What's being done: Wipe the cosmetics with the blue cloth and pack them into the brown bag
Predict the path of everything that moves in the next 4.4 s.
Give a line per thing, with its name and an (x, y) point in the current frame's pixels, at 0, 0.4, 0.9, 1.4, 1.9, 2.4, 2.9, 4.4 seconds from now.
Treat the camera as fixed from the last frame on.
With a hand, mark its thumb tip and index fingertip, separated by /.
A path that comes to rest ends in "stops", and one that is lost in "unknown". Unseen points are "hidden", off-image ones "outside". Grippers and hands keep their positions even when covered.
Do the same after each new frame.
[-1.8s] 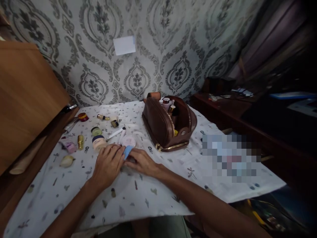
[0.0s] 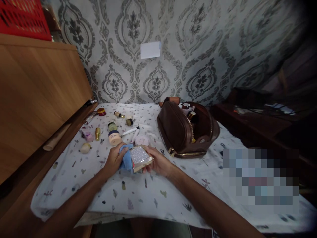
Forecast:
blue cloth: (126, 159) (127, 155) (127, 155) (126, 153) (125, 150) (125, 145) (126, 143) (135, 142)
square glittery gold compact: (140, 158) (139, 153) (138, 149) (136, 153) (137, 150) (137, 150) (138, 145) (139, 152)
left hand: (127, 146)/(128, 151) (129, 150)/(130, 141) (128, 151)/(130, 136) unknown
right hand: (144, 146)/(139, 153) (144, 148)/(140, 148) (143, 148)/(141, 144) (142, 149)/(140, 150) (145, 146)/(145, 146) (141, 156)/(138, 145) (146, 146)/(145, 142) (143, 152)/(138, 145)

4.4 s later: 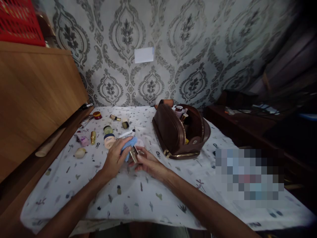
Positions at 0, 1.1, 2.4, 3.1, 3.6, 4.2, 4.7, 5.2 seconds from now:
blue cloth: (129, 145) (134, 156) (154, 142) (170, 127) (169, 127) (169, 127) (169, 128) (168, 129)
square glittery gold compact: (134, 155) (139, 142) (163, 124) (195, 119) (189, 120) hidden hidden hidden
left hand: (129, 147)/(132, 138) (132, 158)/(141, 162) (155, 123)/(154, 117) (167, 130)/(182, 125) (166, 130)/(182, 125) (165, 130)/(181, 125) (166, 131)/(181, 125) (162, 131)/(179, 125)
right hand: (137, 155)/(134, 148) (146, 142)/(140, 148) (175, 121)/(170, 111) (198, 124)/(193, 121) (193, 127)/(189, 124) (195, 134)/(191, 134) (195, 136)/(192, 136) (210, 144)/(205, 147)

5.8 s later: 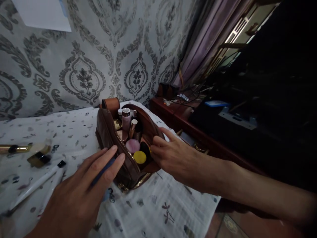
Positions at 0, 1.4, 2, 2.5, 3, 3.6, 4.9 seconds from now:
blue cloth: (103, 175) outside (48, 232) (42, 231) (44, 220) (47, 205) (31, 214)
round pink compact: hidden (53, 217) (60, 217) (52, 223) (61, 205) (61, 206) (56, 207)
left hand: (95, 180)/(125, 157) outside/(33, 237) (43, 222)/(55, 197) (35, 218)/(46, 198) unknown
right hand: (162, 163)/(159, 165) (147, 160)/(136, 151) (60, 235)/(54, 193) outside/(45, 198) (45, 226)/(58, 185) (67, 193)/(59, 191) (58, 209)/(65, 190)

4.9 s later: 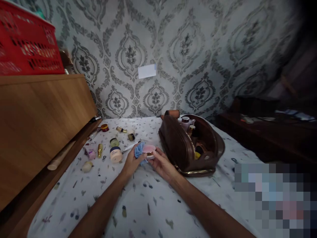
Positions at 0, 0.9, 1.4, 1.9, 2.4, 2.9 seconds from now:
blue cloth: (139, 151) (138, 150) (137, 150) (158, 137) (190, 135) (181, 144)
round pink compact: (149, 151) (149, 154) (147, 155) (172, 143) (210, 127) (198, 133)
left hand: (146, 152)/(144, 144) (143, 150)/(141, 143) (142, 147)/(142, 143) (161, 133)/(162, 129) (195, 135)/(197, 130) (179, 146)/(190, 141)
right hand: (152, 150)/(151, 148) (155, 149)/(151, 147) (147, 159)/(144, 150) (175, 157)/(169, 141) (214, 136)/(202, 126) (197, 145)/(195, 128)

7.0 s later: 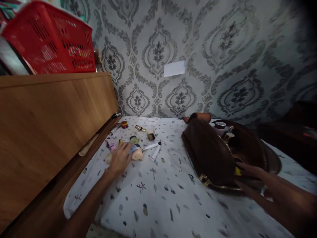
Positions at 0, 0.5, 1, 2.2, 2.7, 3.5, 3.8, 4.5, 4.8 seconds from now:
blue cloth: (133, 149) (111, 144) (119, 145) (128, 141) (135, 140) (146, 138) (158, 153) (145, 159) (152, 164)
pink cosmetic tube: (112, 147) hidden hidden (131, 138) (139, 139) (156, 140) (169, 152) (165, 160) (172, 164)
left hand: (131, 151)/(135, 145) (116, 145)/(110, 142) (120, 145)/(120, 142) (130, 145)/(126, 145) unknown

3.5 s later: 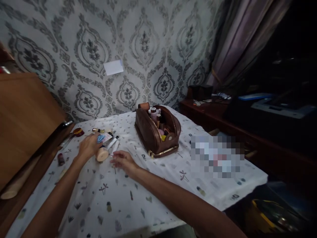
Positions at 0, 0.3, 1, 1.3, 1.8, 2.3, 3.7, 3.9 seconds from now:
blue cloth: (101, 138) (114, 149) (101, 159) (110, 160) (124, 156) (115, 152) (127, 154) (123, 153)
pink cosmetic tube: (107, 138) (120, 143) (117, 152) (123, 153) (127, 156) (122, 153) (128, 154) (124, 154)
left hand: (101, 141)/(100, 138) (113, 149)/(114, 147) (107, 158)/(108, 159) (110, 159)/(114, 155) (122, 152)/(125, 148) (115, 150)/(118, 150) (123, 157)/(127, 149) (124, 157)/(124, 151)
right hand: (110, 158)/(113, 155) (117, 148)/(117, 149) (118, 157)/(118, 151) (127, 157)/(125, 152) (128, 159)/(128, 155) (128, 157)/(128, 155) (126, 155)/(131, 156) (127, 152)/(133, 154)

